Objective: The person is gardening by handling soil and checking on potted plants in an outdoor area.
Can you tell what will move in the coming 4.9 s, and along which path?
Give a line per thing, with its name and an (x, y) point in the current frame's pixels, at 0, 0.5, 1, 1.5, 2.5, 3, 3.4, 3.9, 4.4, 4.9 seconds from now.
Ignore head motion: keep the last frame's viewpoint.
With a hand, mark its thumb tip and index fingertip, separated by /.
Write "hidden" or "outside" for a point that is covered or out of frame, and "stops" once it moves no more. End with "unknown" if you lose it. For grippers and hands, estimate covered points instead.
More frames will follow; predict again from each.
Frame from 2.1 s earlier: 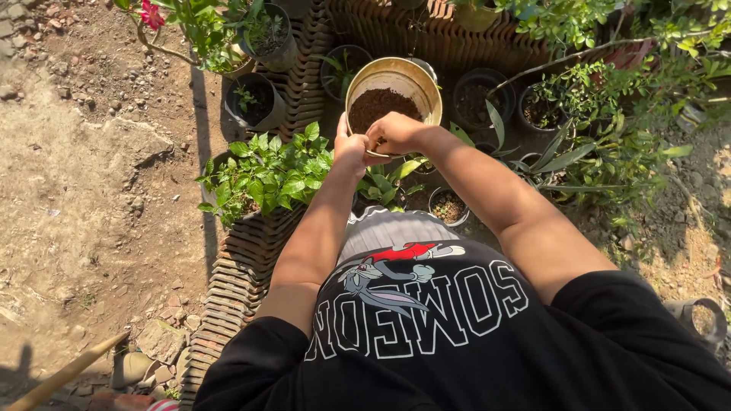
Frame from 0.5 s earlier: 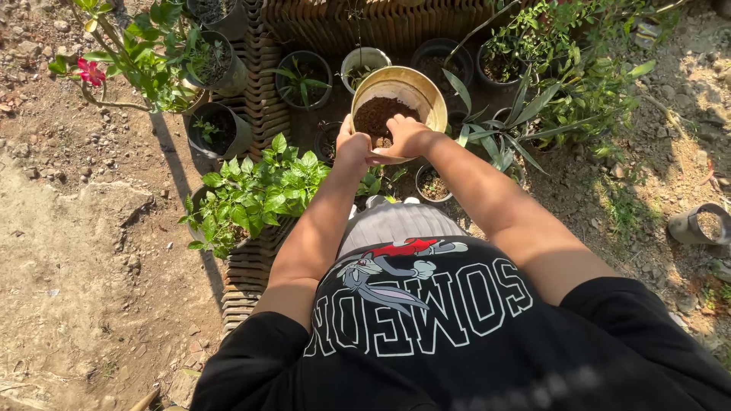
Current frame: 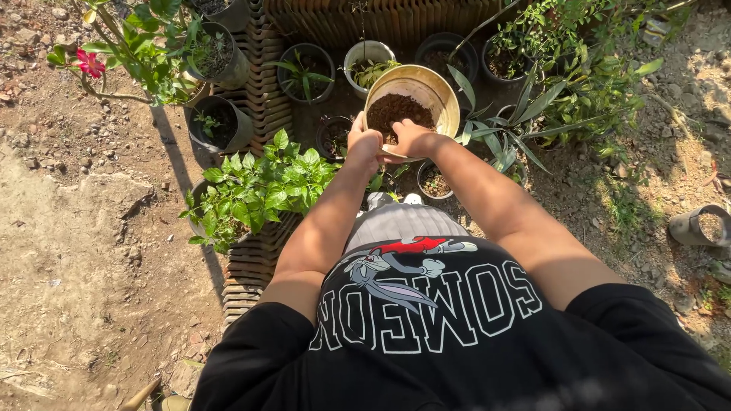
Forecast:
cream plastic bucket of soil: (411, 108) (401, 110) (368, 105) (366, 100) (368, 99) (391, 99) (392, 104) (389, 82) (391, 99) (390, 119)
left hand: (379, 140)/(378, 110) (374, 139)/(366, 112) (352, 137)/(337, 108) (348, 135)/(334, 107) (348, 137)/(333, 106) (358, 132)/(351, 95) (365, 138)/(352, 105) (362, 130)/(340, 85) (362, 137)/(348, 101) (362, 147)/(359, 125)
right hand: (383, 155)/(396, 127) (381, 158)/(390, 145) (430, 63)/(427, 66) (448, 73)/(451, 68) (442, 49)/(448, 51) (371, 135)/(383, 102) (374, 145)/(383, 133) (367, 132)/(360, 111) (365, 142)/(382, 122) (371, 161)/(374, 157)

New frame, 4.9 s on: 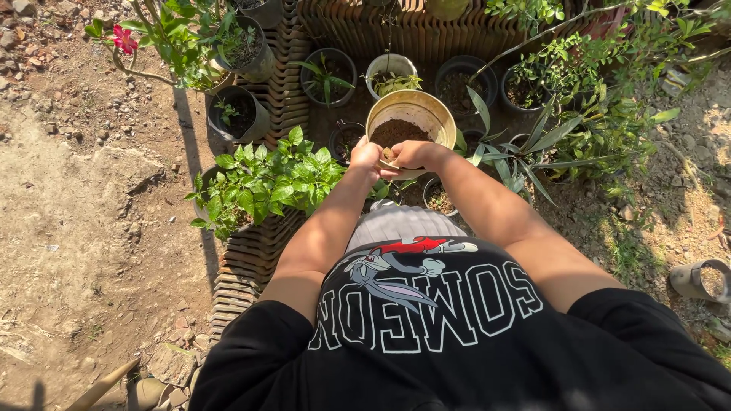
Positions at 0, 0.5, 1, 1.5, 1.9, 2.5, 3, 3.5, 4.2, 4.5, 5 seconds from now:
cream plastic bucket of soil: (411, 130) (359, 113) (356, 104) (397, 92) (407, 102) (412, 161) (474, 165) (444, 176) (478, 182) (507, 175) (508, 183)
left hand: (380, 153)/(380, 132) (341, 145)/(332, 122) (340, 140)/(328, 111) (364, 137)/(351, 90) (368, 138)/(361, 92) (374, 173)/(386, 148) (438, 184)/(444, 156) (428, 207)/(411, 179) (447, 206)/(441, 167) (461, 200)/(456, 155) (466, 202)/(464, 158)
right hand: (387, 169)/(390, 165) (433, 17)/(424, 22) (397, 49)/(394, 41) (369, 132)/(362, 103) (378, 127)/(394, 94) (379, 191)/(382, 188) (496, 168)/(486, 167) (514, 196)/(511, 187) (483, 180)/(482, 172) (461, 200)/(465, 170) (458, 204)/(488, 177)

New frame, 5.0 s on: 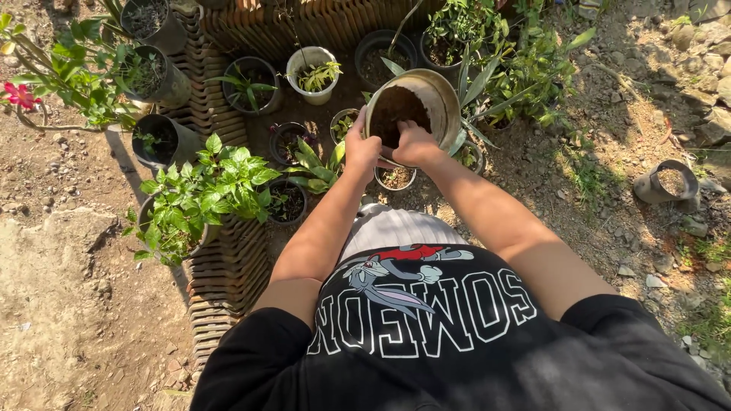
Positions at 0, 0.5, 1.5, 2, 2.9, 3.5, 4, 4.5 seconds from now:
cream plastic bucket of soil: (412, 115) (413, 117) (392, 100) (417, 77) (386, 89) (389, 102) (390, 98) (403, 112)
left hand: (378, 145)/(367, 104) (379, 154)/(371, 114) (364, 141)/(348, 102) (381, 121)/(374, 65) (305, 78)/(323, 73) (338, 80)/(337, 73) (337, 120)/(342, 86) (377, 140)/(350, 102)
right hand: (381, 154)/(405, 121) (405, 145)/(406, 121) (424, 101)/(427, 87) (431, 101)/(427, 90) (412, 116)/(405, 109) (416, 109)/(416, 103) (427, 96)/(424, 82) (393, 135)/(397, 96)

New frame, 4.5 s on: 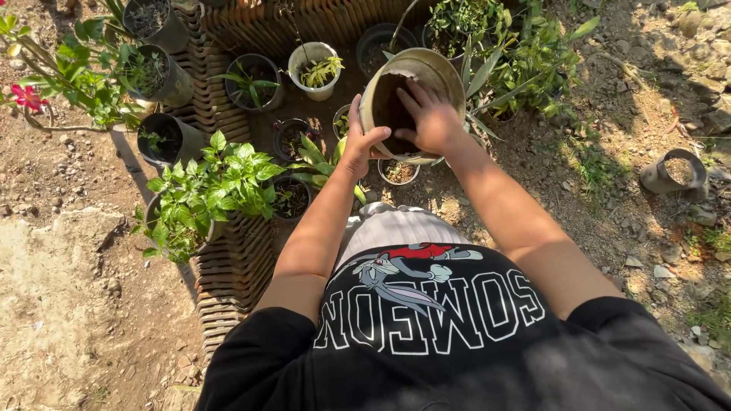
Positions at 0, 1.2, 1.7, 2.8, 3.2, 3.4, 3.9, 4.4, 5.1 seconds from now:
cream plastic bucket of soil: (412, 105) (484, 129) (486, 125) (469, 83) (426, 68) (424, 54) (436, 38) (453, 26) (455, 26)
left hand: (387, 134)/(358, 96) (470, 135)/(432, 131) (476, 135)/(433, 130) (449, 108)/(416, 76) (408, 80)/(379, 63) (402, 67)/(375, 55) (420, 47)/(386, 46) (431, 40)/(402, 37) (431, 50)/(400, 30)
right hand: (402, 129)/(406, 90) (512, 116)/(501, 116) (560, 115)/(559, 101) (447, 129)/(454, 86) (411, 120)/(408, 106) (413, 110)/(405, 102) (499, 25)/(498, 28) (531, 11)/(539, 9) (423, 70)/(421, 14)

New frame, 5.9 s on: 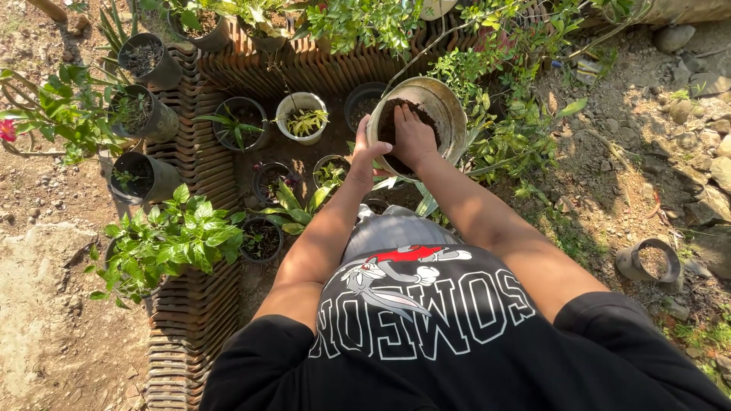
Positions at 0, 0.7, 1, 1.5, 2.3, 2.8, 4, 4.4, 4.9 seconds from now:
cream plastic bucket of soil: (417, 127) (414, 139) (414, 135) (413, 137) (395, 125) (415, 140) (356, 133) (336, 131) (344, 126)
left hand: (387, 147)/(368, 115) (385, 155)/(369, 127) (388, 152)/(368, 124) (384, 150)/(368, 124) (376, 148)/(350, 122) (394, 159)/(370, 128) (342, 144)/(314, 140) (316, 147)/(295, 142) (326, 142)/(303, 138)
right hand: (391, 142)/(400, 103) (414, 127)/(410, 117) (388, 145)/(388, 110) (379, 142)/(393, 115) (408, 138)/(398, 120) (414, 133)/(409, 118) (434, 105)/(430, 105) (435, 114)/(431, 112) (421, 96)/(412, 96)

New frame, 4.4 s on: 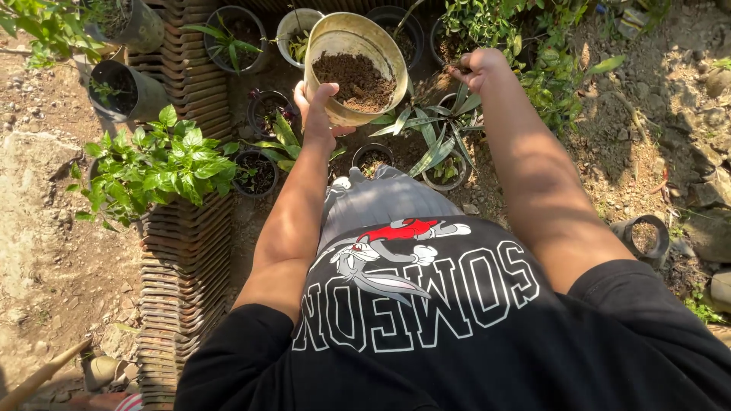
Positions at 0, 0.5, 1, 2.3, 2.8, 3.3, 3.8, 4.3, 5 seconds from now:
cream plastic bucket of soil: (355, 69) (365, 63) (414, 64) (442, 34) (442, 17) (444, 32) (414, 62) (413, 62) (415, 68)
left hand: (332, 87)/(306, 76) (344, 81)/(316, 72) (380, 88)/(359, 64) (419, 46)/(390, 44) (421, 30)/(385, 30) (418, 53)/(386, 31) (387, 80)/(360, 58) (388, 92)/(354, 53) (388, 97)/(358, 70)
right hand: (465, 58)/(461, 56) (456, 35)/(446, 34) (384, 104)/(381, 53) outside outside (439, 60)/(425, 29) (412, 113)/(412, 87) (408, 99)/(416, 65) (399, 112)/(416, 80)

